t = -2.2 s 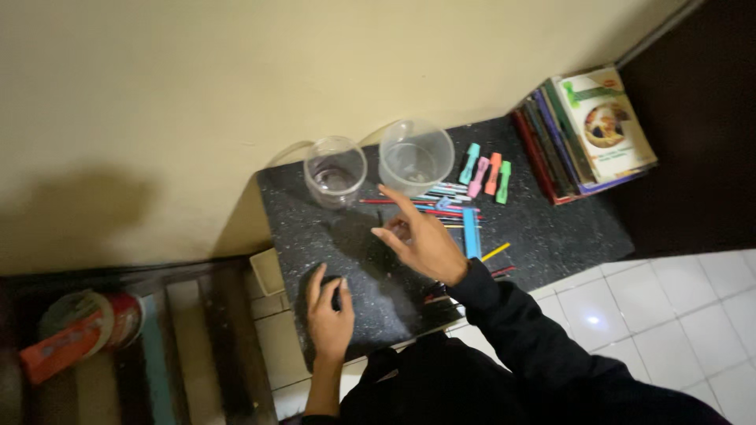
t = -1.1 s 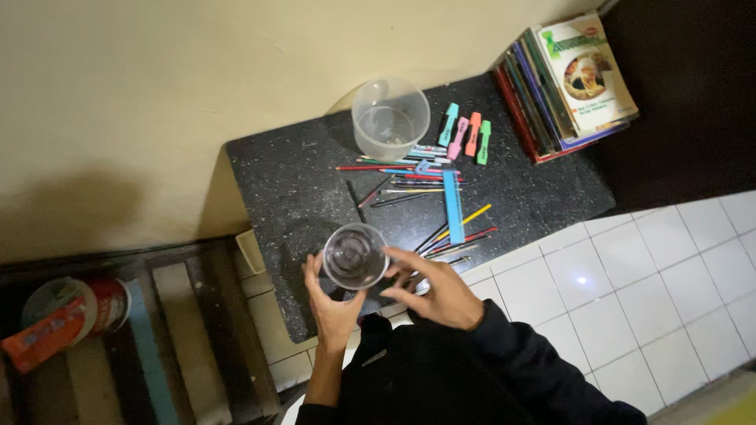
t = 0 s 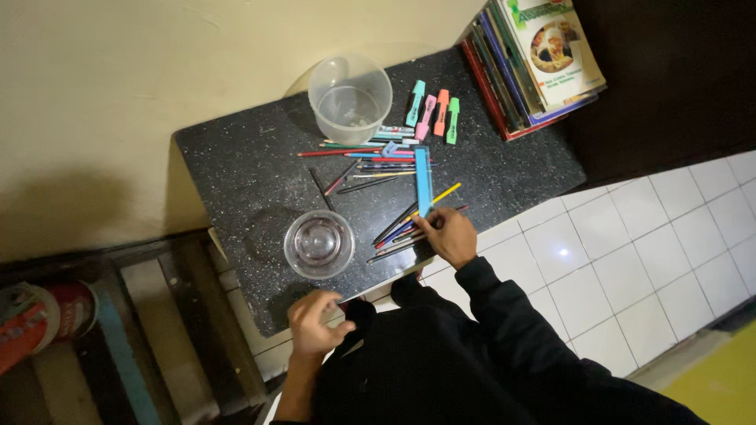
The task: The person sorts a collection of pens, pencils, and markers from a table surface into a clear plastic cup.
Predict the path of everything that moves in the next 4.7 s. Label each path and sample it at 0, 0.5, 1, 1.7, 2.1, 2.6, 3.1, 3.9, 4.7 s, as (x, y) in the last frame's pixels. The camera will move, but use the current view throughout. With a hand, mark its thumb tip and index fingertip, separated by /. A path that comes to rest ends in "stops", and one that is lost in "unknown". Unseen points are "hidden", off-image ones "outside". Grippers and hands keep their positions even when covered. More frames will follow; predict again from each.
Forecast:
small clear plastic cup: (319, 244) (319, 244) (319, 244) (319, 244) (319, 244) (335, 241) (330, 224) stops
blue ruler: (423, 181) (421, 182) (419, 171) (468, 162) (353, 234) (351, 221) (337, 237) stops
left hand: (349, 323)/(337, 296) (395, 294)/(380, 294) (429, 269)/(423, 249) (411, 242)/(414, 232) (367, 295)/(364, 292) (354, 262)/(290, 246) (364, 274)/(287, 260) (378, 338)/(370, 331) (413, 359)/(404, 354)
right hand: (412, 221)/(430, 227) (416, 218)/(432, 226) (429, 205)/(438, 213) (487, 204)/(489, 203) (377, 236)/(379, 222) (332, 233)/(341, 207) (438, 250)/(458, 226) (461, 327)/(465, 326) (432, 317)/(436, 317)

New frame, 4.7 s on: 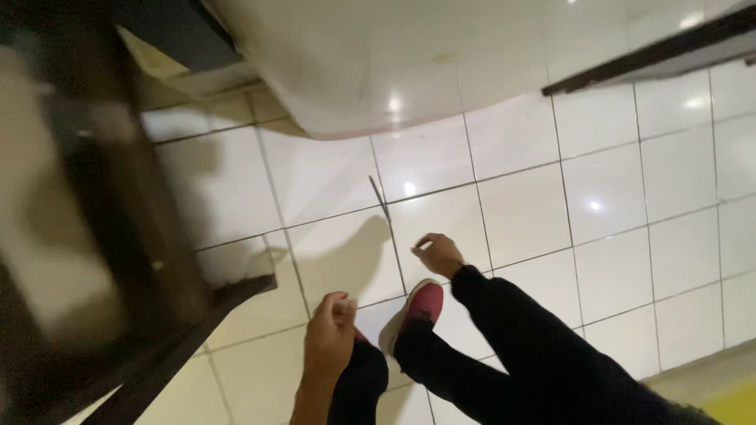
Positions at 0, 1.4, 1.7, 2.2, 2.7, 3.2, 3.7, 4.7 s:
black pencil: (378, 196) outside outside hidden hidden hidden hidden hidden
left hand: (357, 303)/(347, 296) (295, 361)/(293, 306) (345, 353)/(339, 289) unknown
right hand: (413, 250)/(419, 251) (644, 251)/(615, 237) (727, 108)/(631, 137) unknown

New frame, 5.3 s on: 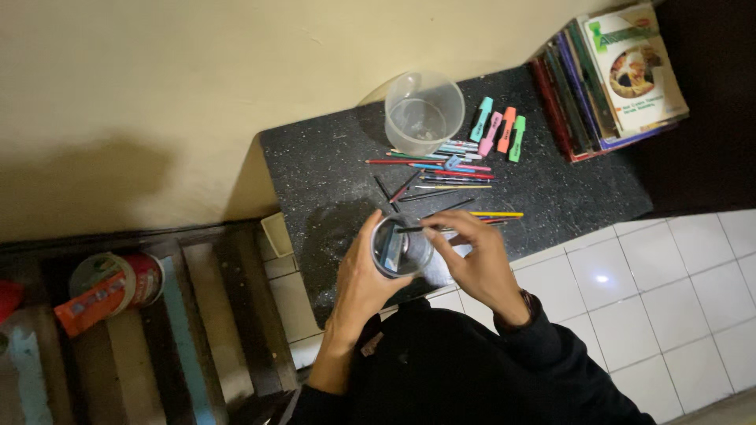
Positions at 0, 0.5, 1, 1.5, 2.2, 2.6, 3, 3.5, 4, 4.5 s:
blue ruler: (392, 249) (392, 249) (392, 249) (392, 249) (392, 270) (391, 272) (390, 270) (393, 269) (400, 272) (405, 269)
black pencil: (423, 228) (401, 238) (403, 236) (400, 249) (402, 271) (399, 271) (398, 269) (401, 268) (410, 269) (416, 269)
left hand: (416, 272)/(375, 208) (417, 271)/(380, 213) (421, 272)/(383, 214) (422, 276)/(387, 218) (410, 275)/(394, 247) (402, 273)/(393, 251) (398, 272)/(392, 258) (402, 272)/(397, 250) (393, 279)/(396, 266) (396, 278)/(401, 267)
right hand: (431, 234)/(425, 220) (410, 255)/(406, 243) (422, 259)/(410, 246) (418, 260)/(410, 250) (405, 287)/(401, 269) (403, 286)/(397, 269) (400, 282)/(402, 270) (401, 283)/(406, 266) (408, 282)/(409, 264) (418, 278)/(410, 262)

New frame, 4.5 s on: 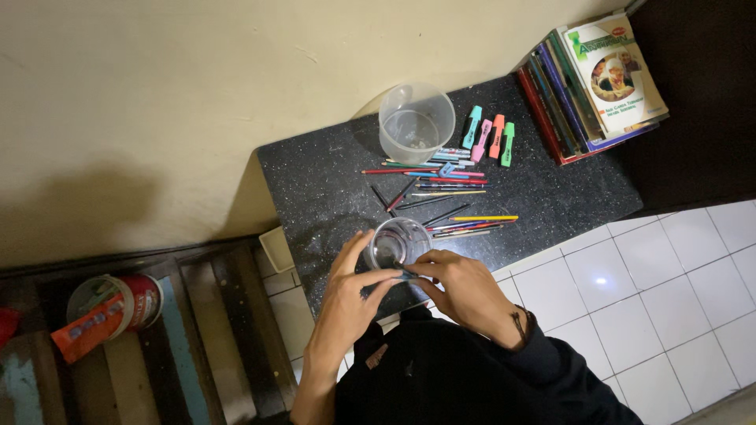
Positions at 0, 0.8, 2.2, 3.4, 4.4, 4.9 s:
small clear plastic cup: (399, 247) (397, 250) (405, 250) (427, 257) stops
red and black pencil: (467, 227) (467, 227) (457, 221) (498, 240) (410, 260) (418, 269)
cream pencil: (461, 235) (461, 235) (440, 228) (349, 261) (316, 270) (374, 263)
dark green pencil: hidden hidden (447, 220) (380, 260) (331, 276) (371, 263)
left hand: (395, 285)/(400, 274) (416, 302)/(405, 267) (419, 297)/(408, 270) (341, 258)/(361, 251) (312, 269)/(324, 261) (364, 264)/(375, 258)
right hand: (416, 285)/(409, 269) (437, 283)/(423, 238) (463, 231)/(463, 220) (481, 249)/(474, 240) (416, 273)/(415, 261) (422, 281)/(418, 258)

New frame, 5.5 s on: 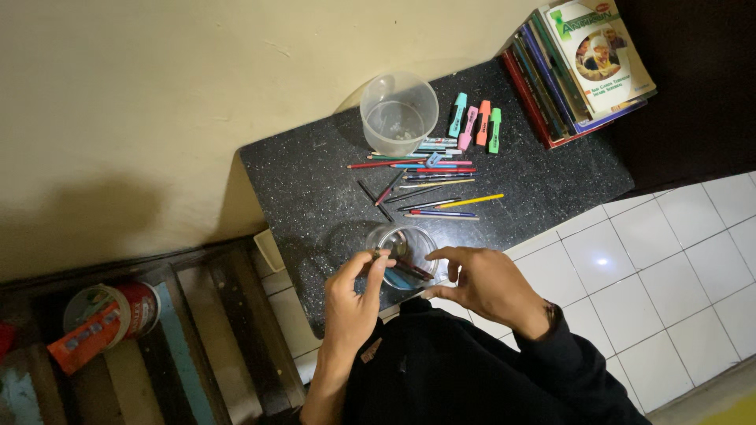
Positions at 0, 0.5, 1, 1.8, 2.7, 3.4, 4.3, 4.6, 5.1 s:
small clear plastic cup: (400, 256) (400, 256) (400, 256) (400, 256) (422, 248) (411, 251) stops
red and black pencil: (412, 269) (417, 270) (422, 236) stops
cream pencil: (382, 255) (383, 255) (387, 257) (426, 266) hidden hidden hidden hidden hidden
dark green pencil: (378, 253) (380, 255) (385, 256) (429, 261) (429, 245) (422, 235) stops
gray pencil: (444, 217) (444, 217) (444, 217) (444, 217) (444, 217) (436, 220) (445, 243) (426, 246) (419, 247)
left hand: (382, 261)/(386, 253) (382, 262)/(387, 253) (389, 263)/(394, 255) (428, 266)/(440, 250) (411, 249)/(411, 214) (394, 251)/(396, 220) (436, 308)/(401, 218) (432, 301)/(402, 217) (432, 289)/(404, 216)
right hand: (429, 292)/(427, 257) (430, 283)/(423, 274) (430, 284)/(426, 272) (422, 292)/(418, 263) (437, 251)/(440, 236) (455, 233)/(469, 219) (473, 237)/(472, 226) (446, 246)/(445, 236) (437, 250)/(437, 235)

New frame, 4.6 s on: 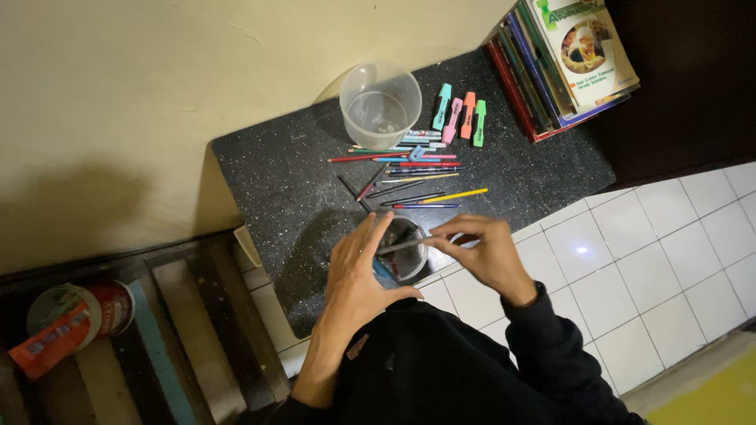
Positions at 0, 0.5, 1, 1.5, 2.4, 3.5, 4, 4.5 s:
yellow pencil: (455, 196) (455, 196) (448, 197) (453, 198) (457, 239) (441, 230) (440, 227) (474, 190)
dark blue pencil: (425, 205) (425, 205) (425, 205) (425, 205) (435, 237) (434, 217) stops
left hand: (417, 298)/(386, 213) (417, 286)/(388, 212) (410, 285)/(380, 213) (408, 285)/(376, 214) (411, 279)/(377, 209) stops
right hand: (431, 242)/(431, 232) (423, 247)/(422, 231) (457, 212)/(467, 195) (468, 204)/(470, 193) (469, 257)/(470, 254) (464, 244)/(459, 240) (465, 242)/(463, 240) (477, 226)/(475, 206)

